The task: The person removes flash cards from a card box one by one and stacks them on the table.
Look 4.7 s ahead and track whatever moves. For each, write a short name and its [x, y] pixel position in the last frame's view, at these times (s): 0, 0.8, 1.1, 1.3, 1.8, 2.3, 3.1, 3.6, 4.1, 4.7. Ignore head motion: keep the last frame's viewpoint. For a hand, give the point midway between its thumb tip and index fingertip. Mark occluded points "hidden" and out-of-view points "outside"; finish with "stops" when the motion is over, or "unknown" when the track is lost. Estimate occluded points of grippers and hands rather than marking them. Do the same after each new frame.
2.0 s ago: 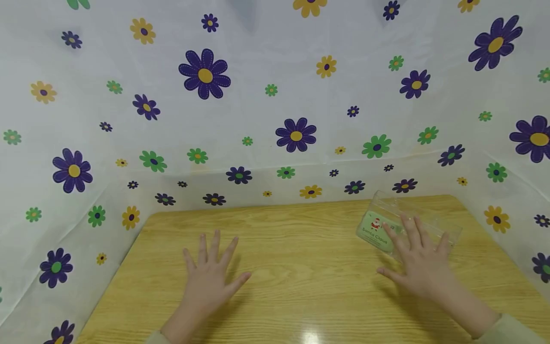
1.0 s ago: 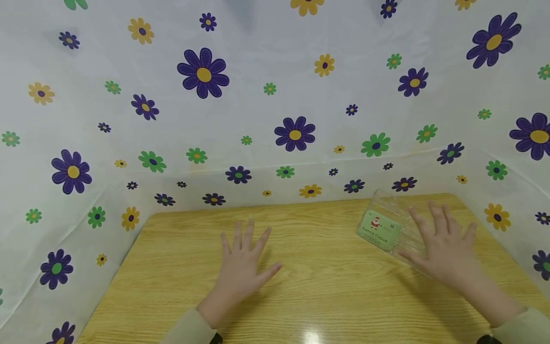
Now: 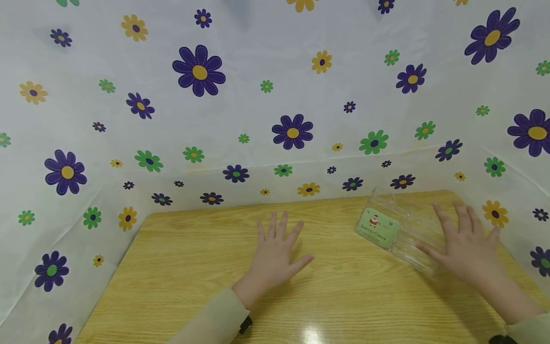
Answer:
clear plastic card box: [403, 229] [403, 229] [403, 229] [403, 229] [403, 229] [403, 229] [400, 229] [396, 230] [387, 231] [378, 232]
green Santa Claus flash card: [377, 228] [377, 228] [377, 228] [377, 228] [377, 228] [377, 228] [376, 228] [372, 228] [365, 232] [357, 236]
left hand: [298, 234] [326, 230] [333, 227] [336, 224] [344, 218] [354, 216] [357, 214] unknown
right hand: [406, 217] [411, 224] [410, 225] [408, 223] [403, 220] [399, 217] [397, 222] [393, 222] [384, 225] [377, 226]

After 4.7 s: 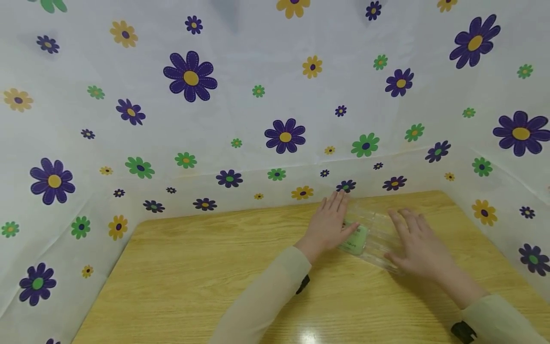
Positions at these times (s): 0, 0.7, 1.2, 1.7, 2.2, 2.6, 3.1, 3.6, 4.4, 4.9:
clear plastic card box: [372, 233] [365, 235] [359, 234] [352, 234] [344, 234] [336, 235] [326, 237] [317, 240] [305, 247] [301, 249]
green Santa Claus flash card: [352, 238] [344, 240] [340, 240] [332, 242] [325, 244] [319, 245] [309, 248] [299, 252] [286, 261] [283, 264]
left hand: [339, 206] [332, 207] [326, 210] [319, 212] [311, 214] [303, 216] [293, 220] [282, 225] [269, 236] unknown
right hand: [371, 228] [365, 228] [361, 227] [353, 225] [346, 226] [338, 226] [327, 228] [318, 230] [306, 235] [302, 238]

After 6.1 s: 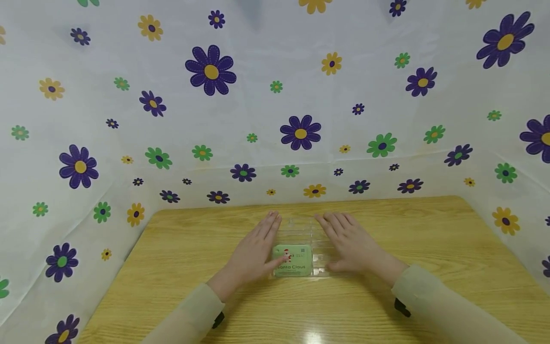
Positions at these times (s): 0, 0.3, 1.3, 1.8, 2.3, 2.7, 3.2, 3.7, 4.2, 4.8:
left hand: [276, 232] [274, 231] [258, 226] [261, 233] [265, 238] [267, 240] [269, 242] [269, 243] [267, 240] [265, 236]

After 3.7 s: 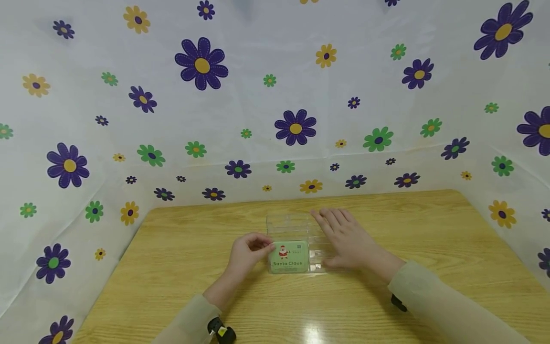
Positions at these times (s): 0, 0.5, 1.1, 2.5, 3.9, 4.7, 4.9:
green Santa Claus flash card: [289, 257] [287, 255] [284, 250] [262, 248] [249, 256] [252, 261] [253, 262]
left hand: [265, 240] [263, 237] [261, 233] [241, 230] [229, 238] stops

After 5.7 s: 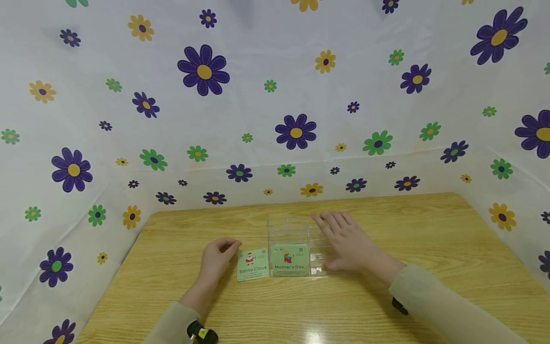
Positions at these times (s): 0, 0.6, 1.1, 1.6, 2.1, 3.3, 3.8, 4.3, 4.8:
left hand: [233, 239] [238, 238] [243, 239] [251, 240] [256, 240] [262, 242] stops

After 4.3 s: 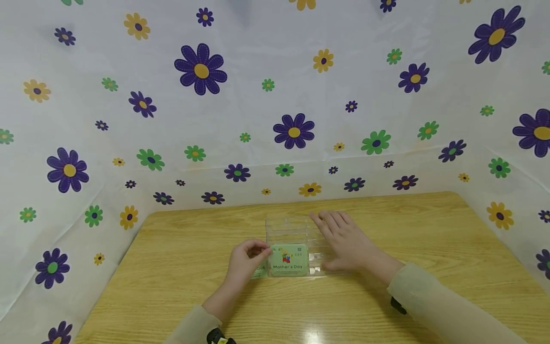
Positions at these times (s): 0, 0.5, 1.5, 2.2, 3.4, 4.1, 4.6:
green Mother's Day flash card: [289, 260] [289, 260] [286, 258] [285, 255] [281, 251] [275, 251] [270, 251]
left hand: [263, 244] [263, 244] [260, 241] [259, 239] [256, 235] [250, 235] [246, 235]

